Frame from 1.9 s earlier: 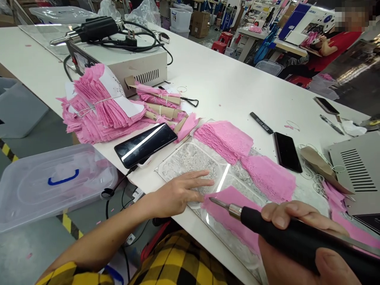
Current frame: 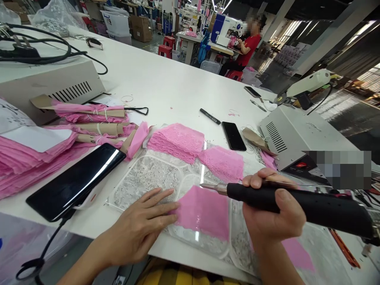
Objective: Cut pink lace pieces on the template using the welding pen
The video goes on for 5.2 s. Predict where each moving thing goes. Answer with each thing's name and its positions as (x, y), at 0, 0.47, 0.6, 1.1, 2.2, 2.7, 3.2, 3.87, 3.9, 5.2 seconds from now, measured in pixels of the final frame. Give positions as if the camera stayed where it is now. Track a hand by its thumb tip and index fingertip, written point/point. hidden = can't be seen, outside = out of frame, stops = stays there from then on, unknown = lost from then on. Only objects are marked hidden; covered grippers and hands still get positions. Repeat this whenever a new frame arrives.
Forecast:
black welding pen: (291, 204) (336, 229) (333, 228) (343, 231) (332, 228) (334, 229) (338, 232) (335, 238) (335, 238) (339, 252)
right hand: (275, 191)/(269, 182) (328, 223)/(316, 210) (331, 223)/(317, 210) (332, 219)/(324, 209) (310, 215)/(306, 203) (319, 219)/(311, 207) (326, 222)/(318, 210) (329, 232)/(316, 218) (328, 231)/(316, 218) (344, 247)/(326, 233)

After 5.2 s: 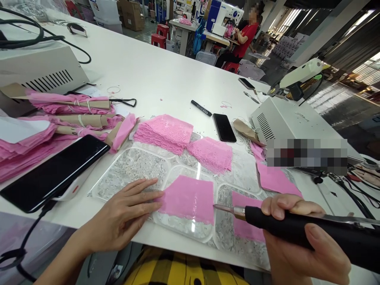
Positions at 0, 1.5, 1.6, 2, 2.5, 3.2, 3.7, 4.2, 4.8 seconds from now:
black welding pen: (306, 231) (262, 191) (261, 190) (241, 188) (234, 186) (222, 194) (291, 210) (355, 229) (339, 222)
left hand: (144, 211)/(166, 206) (141, 215)/(162, 209) (141, 215)/(161, 209) (142, 217)/(161, 210) (142, 218)/(160, 211) (139, 218)/(157, 213) (131, 202)/(148, 195) (231, 238)/(243, 231) (240, 255)/(241, 244)
right hand: (310, 226)/(296, 215) (249, 180)/(245, 177) (248, 180)/(245, 176) (234, 180)/(229, 172) (226, 180)/(223, 176) (216, 186)/(213, 181) (322, 208)/(311, 200) (342, 220)/(334, 208) (338, 219)/(330, 208)

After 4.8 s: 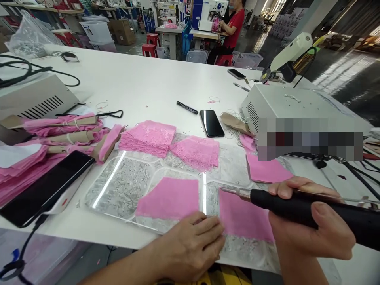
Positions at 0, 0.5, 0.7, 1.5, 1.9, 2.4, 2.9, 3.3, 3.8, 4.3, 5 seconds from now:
black welding pen: (312, 212) (314, 210) (317, 209) (321, 218) (331, 230) (345, 232) (341, 227) (367, 235) (377, 240) outside outside
right hand: (311, 209)/(302, 197) (305, 202)/(297, 192) (300, 199)/(294, 192) (312, 211)/(302, 202) (327, 224)/(308, 211) (340, 226)/(327, 213) (325, 216)/(317, 206) (351, 225)/(341, 212) (353, 225)/(344, 214) outside/(377, 223) outside

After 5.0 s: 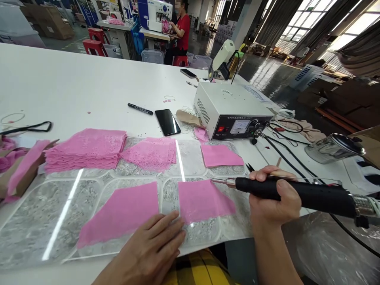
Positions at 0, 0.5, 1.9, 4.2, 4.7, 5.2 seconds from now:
black welding pen: (296, 194) (303, 202) (338, 222) (263, 229) hidden hidden
sheer pink lace piece: hidden hidden hidden (140, 214) (121, 226) (122, 218)
left hand: (176, 247)/(188, 234) (176, 247)/(189, 235) (174, 244)/(189, 234) (95, 226)/(102, 223) (82, 252)/(85, 233) (77, 231)/(87, 232)
right hand: (281, 185)/(275, 181) (291, 195)/(284, 187) (328, 215)/(317, 209) (197, 242)/(195, 232) (154, 240)/(149, 233) (149, 216)/(159, 219)

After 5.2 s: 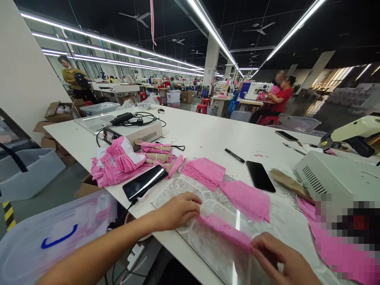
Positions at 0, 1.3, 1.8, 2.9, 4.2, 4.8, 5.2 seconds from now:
sheer pink lace piece: (224, 229) (245, 196) (251, 197) (215, 228) (209, 229) stops
sheer pink lace piece: hidden hidden hidden (247, 195) (318, 254) outside outside
left hand: (198, 213)/(200, 219) (228, 194)/(227, 192) (245, 211)/(241, 196) (196, 214)/(197, 217) (296, 267)/(282, 238) (266, 261)/(267, 264) outside
right hand: (250, 247)/(253, 260) (252, 216)/(250, 215) (259, 207)/(258, 215) (227, 195)/(228, 195) (340, 279)/outside outside outside

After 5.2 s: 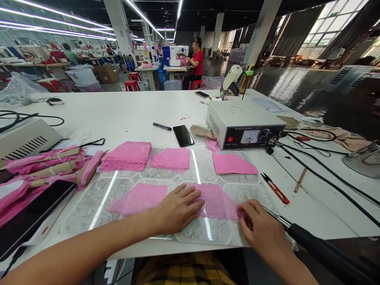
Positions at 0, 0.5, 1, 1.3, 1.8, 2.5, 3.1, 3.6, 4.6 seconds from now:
plain pink fabric piece: (233, 164) (233, 164) (234, 163) (234, 164) (234, 164) (217, 185) (214, 196) (211, 199) (218, 197)
left hand: (198, 214)/(204, 204) (220, 168)/(219, 164) (222, 171)/(221, 164) (221, 170)/(221, 163) (222, 169)/(221, 162) (203, 188)/(200, 193) (196, 198)/(190, 200) (196, 204)/(190, 208) (209, 214)/(205, 204)
right hand: (242, 213)/(237, 211) (236, 198)/(232, 199) (237, 198)/(234, 200) (238, 197)/(235, 199) (239, 193)/(235, 194) (235, 193)/(232, 190) (240, 206)/(237, 207) (220, 216)/(215, 215) (216, 207)/(214, 211)

